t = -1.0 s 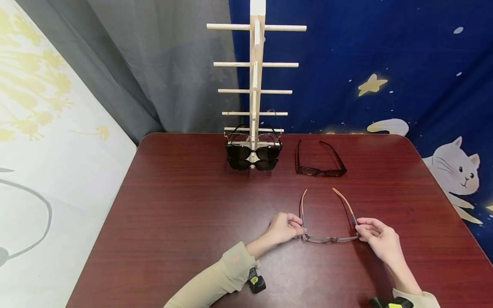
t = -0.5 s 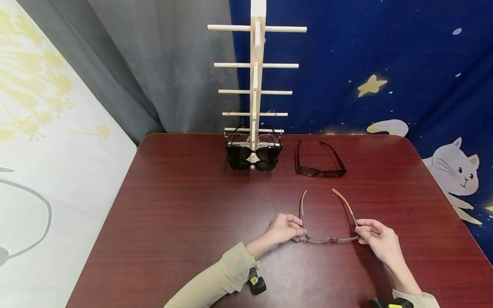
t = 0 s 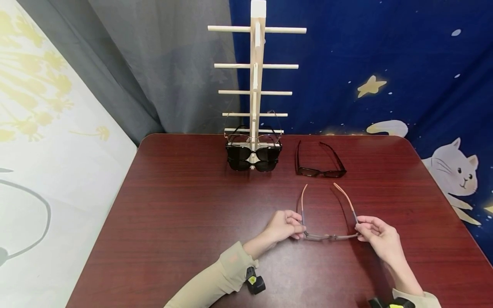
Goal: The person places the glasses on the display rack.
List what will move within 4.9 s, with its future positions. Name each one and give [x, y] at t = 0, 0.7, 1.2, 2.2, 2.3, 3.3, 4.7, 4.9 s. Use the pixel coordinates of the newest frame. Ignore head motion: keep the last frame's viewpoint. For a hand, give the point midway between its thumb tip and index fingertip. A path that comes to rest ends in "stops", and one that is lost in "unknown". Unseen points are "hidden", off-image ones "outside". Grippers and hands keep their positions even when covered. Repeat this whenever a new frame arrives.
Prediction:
gray eyeglasses with orange temple tips: [331, 237] [332, 222] [330, 205] [316, 169] [313, 165] [262, 131] [254, 115] [254, 115]
left hand: [302, 226] [299, 212] [295, 193] [275, 154] [271, 151] [219, 119] [215, 107] [216, 106]
right hand: [353, 224] [358, 208] [356, 189] [346, 149] [343, 145] [293, 115] [281, 103] [281, 103]

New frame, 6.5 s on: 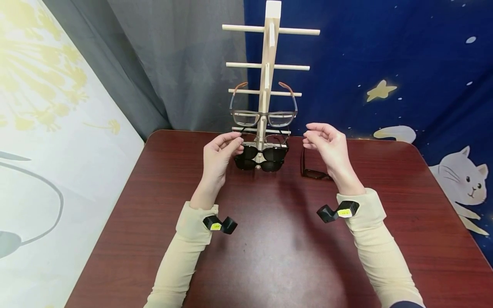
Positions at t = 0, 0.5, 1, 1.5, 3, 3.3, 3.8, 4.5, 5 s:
brown tortoiseshell sunglasses: [324, 175] [324, 175] [324, 175] [324, 175] [324, 175] [328, 174] [327, 173] [329, 175] [336, 172]
left hand: [237, 137] [255, 152] [274, 166] [294, 180] [297, 170] [298, 167] [301, 167] [302, 167] [306, 163]
right hand: [302, 129] [305, 141] [318, 153] [331, 165] [353, 172] [350, 172] [349, 172] [349, 174] [357, 173]

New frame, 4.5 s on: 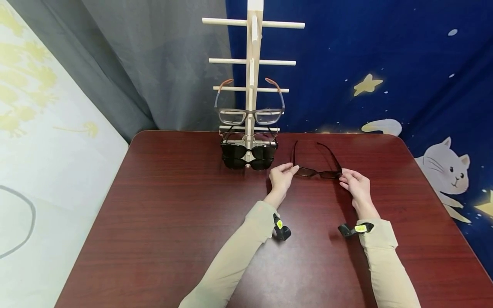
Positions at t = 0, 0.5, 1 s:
brown tortoiseshell sunglasses: [318, 173] [324, 170] [333, 166]
left hand: [292, 165] [296, 161] [302, 155]
right hand: [338, 170] [346, 169] [357, 163]

